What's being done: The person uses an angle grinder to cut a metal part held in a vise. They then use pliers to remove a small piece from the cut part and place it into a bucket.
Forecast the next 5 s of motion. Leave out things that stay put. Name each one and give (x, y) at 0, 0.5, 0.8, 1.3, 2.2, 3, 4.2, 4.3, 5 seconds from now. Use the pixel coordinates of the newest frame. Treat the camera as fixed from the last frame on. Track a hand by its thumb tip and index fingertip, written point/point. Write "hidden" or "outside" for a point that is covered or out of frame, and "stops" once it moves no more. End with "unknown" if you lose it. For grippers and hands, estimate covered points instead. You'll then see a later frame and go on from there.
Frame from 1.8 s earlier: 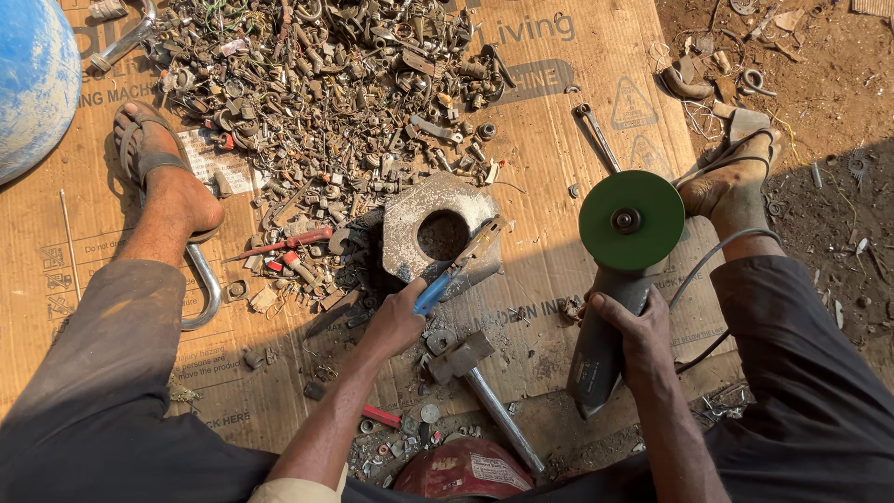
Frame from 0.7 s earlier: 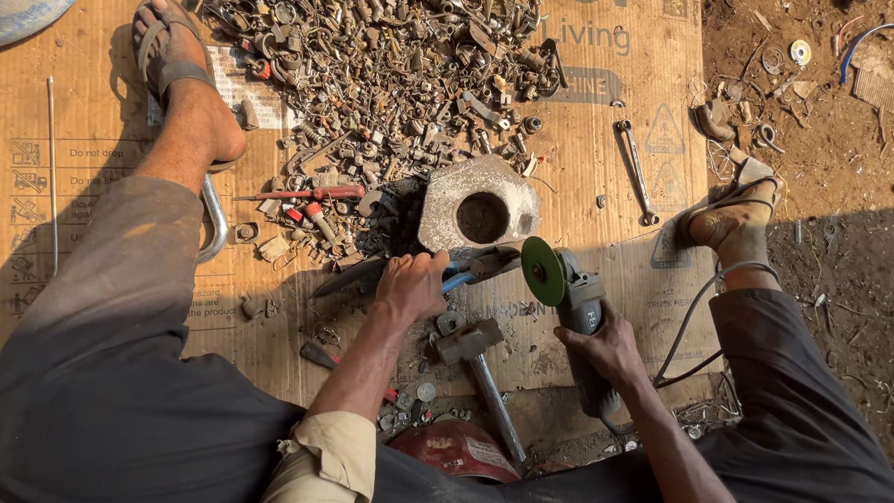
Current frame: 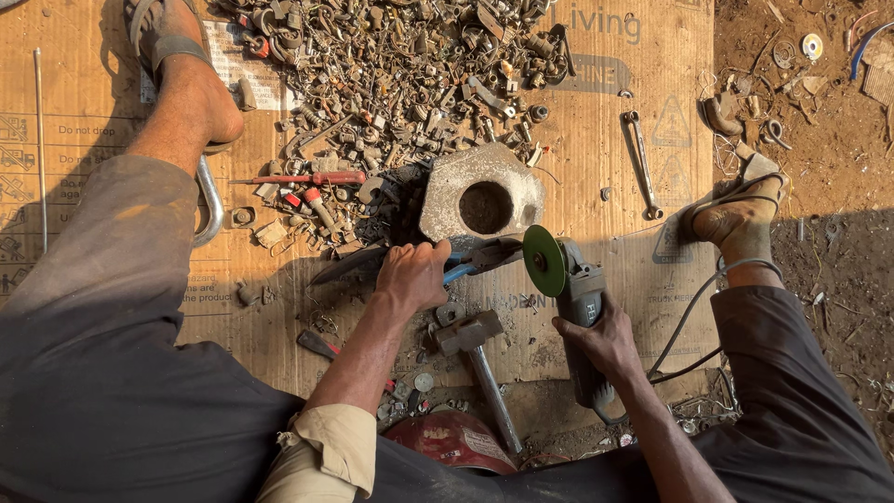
angle grinder with green disc: (580, 300) (581, 300) (581, 302) (581, 305) (583, 299) (583, 298) (582, 305) (584, 312) (606, 309)
left hand: (430, 274)/(433, 271) (428, 275)/(433, 271) (429, 277)/(434, 269) (436, 282)/(436, 269) (430, 272)/(439, 264) (435, 259)/(439, 261) (434, 267)/(445, 257) stops
right hand: (555, 325)/(583, 292) (555, 322)/(585, 292) (555, 325)/(583, 295) (554, 326)/(580, 296) (556, 321)/(583, 295) (557, 319)/(583, 294) (552, 325)/(582, 297) (555, 332)/(583, 304) (578, 329)/(606, 302)

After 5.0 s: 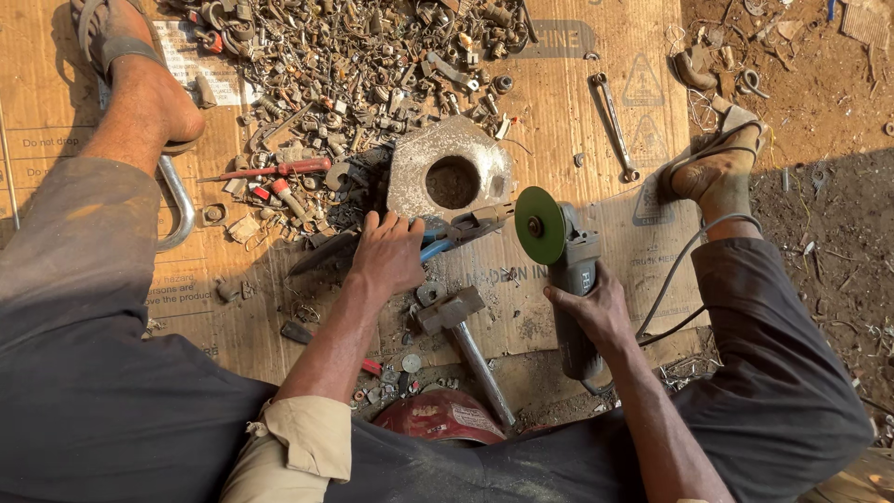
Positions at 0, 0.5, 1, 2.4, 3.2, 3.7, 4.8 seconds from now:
angle grinder with green disc: (573, 271) (573, 269) (573, 267) (572, 265) (570, 265) (552, 268) (548, 263)
blue-handled pliers: (443, 238) (445, 240) (448, 241) (461, 249) (446, 248) (432, 237) (432, 239)
brass pipe fitting: (490, 215) (488, 199) (493, 208) (492, 198) (488, 209) (474, 219) (472, 222)
left hand: (402, 260)/(412, 238) (413, 264)/(418, 252) (415, 250)/(416, 243) (439, 275)/(436, 254) (424, 269)/(425, 267) (400, 232)/(399, 240) (398, 242)/(399, 249)
right hand: (543, 292)/(574, 264) (546, 291)/(572, 266) (545, 288)/(571, 263) (541, 284)/(569, 258) (539, 284)/(565, 259) (525, 288)/(554, 251) (519, 284)/(545, 250)

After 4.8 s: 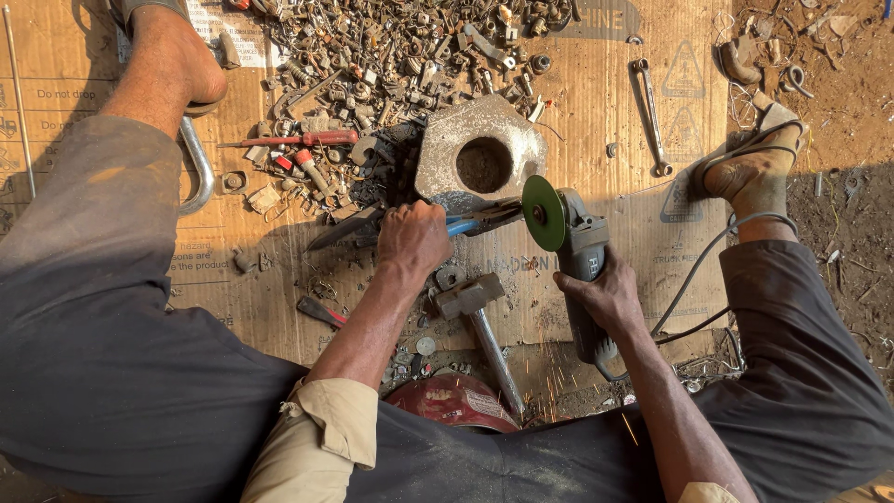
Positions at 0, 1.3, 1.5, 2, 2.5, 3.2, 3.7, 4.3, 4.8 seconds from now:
angle grinder with green disc: (583, 257) (585, 263) (585, 263) (587, 266) (587, 268) (588, 267) (588, 269) (596, 268) (612, 262)
brass pipe fitting: (507, 210) (510, 211) (510, 212) (511, 217) (512, 216) (511, 213) (511, 211) (514, 209) (525, 203)
left hand: (429, 224)/(430, 232) (444, 239)/(434, 226) (439, 240)/(434, 236) (442, 238)/(435, 229) (442, 241)/(437, 236) (438, 236)/(438, 242) (437, 231)/(440, 246) (429, 235)/(440, 250) (441, 255)/(440, 253)
right hand: (551, 276)/(579, 243) (553, 279)/(583, 246) (553, 279)/(583, 245) (554, 282)/(585, 246) (553, 283)/(585, 248) (553, 281)/(585, 247) (554, 281)/(585, 242) (561, 286)/(592, 249) (579, 281)/(606, 249)

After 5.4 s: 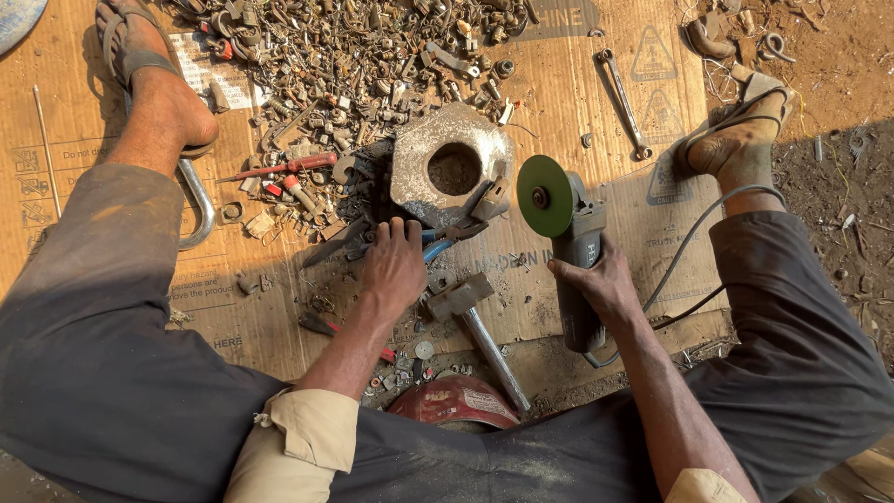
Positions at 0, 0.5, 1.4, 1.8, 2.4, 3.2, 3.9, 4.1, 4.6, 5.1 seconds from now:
angle grinder with green disc: (574, 246) (569, 246) (552, 247) (551, 242) (553, 245) (555, 244) (552, 243) (552, 241) (553, 243) (556, 248)
blue-handled pliers: (444, 238) (429, 224) stops
left hand: (417, 248)/(410, 216) (404, 230)/(407, 230) (403, 224)/(404, 219) (407, 224)/(406, 213) (408, 232)/(408, 222) (417, 242)/(412, 233) (408, 240)/(413, 238) stops
right hand: (543, 264)/(568, 238) (537, 263)/(563, 233) (523, 266)/(552, 234) (521, 260)/(550, 228) (524, 262)/(555, 227) (524, 261)/(556, 223) (520, 259)/(552, 220) (520, 258)/(552, 219) (522, 259)/(552, 219) (525, 264)/(553, 226)

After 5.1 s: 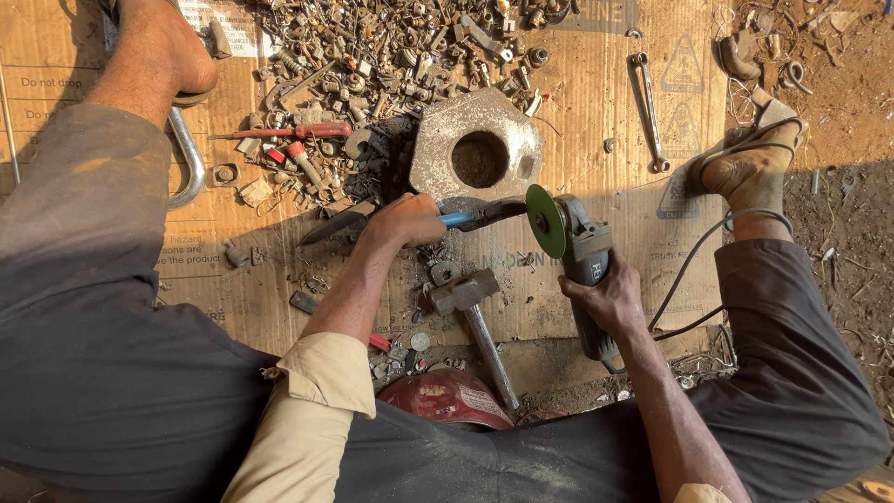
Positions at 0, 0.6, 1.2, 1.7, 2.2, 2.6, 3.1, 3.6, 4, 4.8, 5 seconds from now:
angle grinder with green disc: (587, 263) (586, 271) (581, 270) (581, 263) (582, 254) (584, 253) (588, 249) (660, 238) (668, 241) (665, 242) (673, 244)
blue-handled pliers: (462, 218) (462, 215) (457, 214) (452, 213) (457, 211) (461, 218) (463, 223) (446, 214) (448, 224) (463, 199) (440, 223)
brass pipe fitting: (510, 207) (510, 201) (507, 195) (504, 191) (503, 194) (507, 202) (514, 208) (492, 172) (504, 181) (524, 146) (487, 196)
small rusty valve stem piece: hidden hidden hidden hidden hidden hidden hidden hidden hidden (545, 161) (605, 145)
left hand: (432, 235)/(433, 237) (432, 233)/(434, 236) (431, 232)/(428, 233) (430, 232)/(435, 244) (429, 224)/(428, 225) (435, 237)/(432, 233) (432, 218)/(433, 216) (422, 236)/(418, 223) (425, 242)/(419, 233) (444, 205)/(435, 190) (429, 237)/(419, 206)
right hand: (554, 276)/(584, 239) (551, 283)/(584, 247) (546, 283)/(581, 244) (545, 276)/(577, 234) (546, 270)/(578, 232) (550, 271)/(581, 232) (554, 269)/(586, 236) (635, 251)/(654, 231) (645, 252)/(663, 230) (643, 252)/(659, 234) (648, 252)/(665, 230)

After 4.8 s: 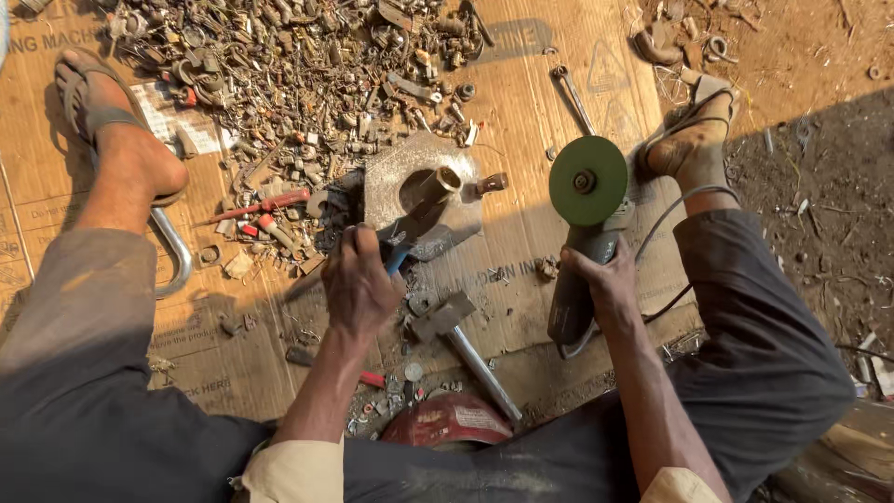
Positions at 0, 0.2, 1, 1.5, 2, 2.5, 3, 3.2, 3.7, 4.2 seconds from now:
angle grinder with green disc: (587, 240) (593, 241) (597, 235) (587, 223) (541, 160) (625, 226) (659, 216) (622, 219) (559, 230) (532, 210)
blue-handled pliers: (402, 240) (393, 264) (392, 262) (405, 223) outside (381, 259) (511, 242) (522, 240) stops
brass pipe fitting: (443, 184) (430, 231) (445, 244) (378, 174) hidden hidden hidden hidden hidden hidden
small rusty valve stem piece: (490, 184) (542, 159) hidden hidden hidden (588, 145) stops
left hand: (384, 250)/(375, 238) (384, 278)/(371, 253) (398, 245)/(389, 219) (378, 259)/(372, 248) outside (351, 288)/(358, 266) (514, 270)/(511, 231) (566, 316)/(576, 261) (546, 342)/(560, 292) (562, 295)/(531, 256)
right hand: (566, 254)/(583, 234) (570, 254)/(588, 229) (572, 246)/(593, 223) (556, 230)/(567, 221) (473, 180)/(486, 174) (605, 236)/(618, 222) (639, 223)/(638, 217) (606, 224)/(604, 218) (541, 238)/(544, 232) (509, 229)/(531, 213)

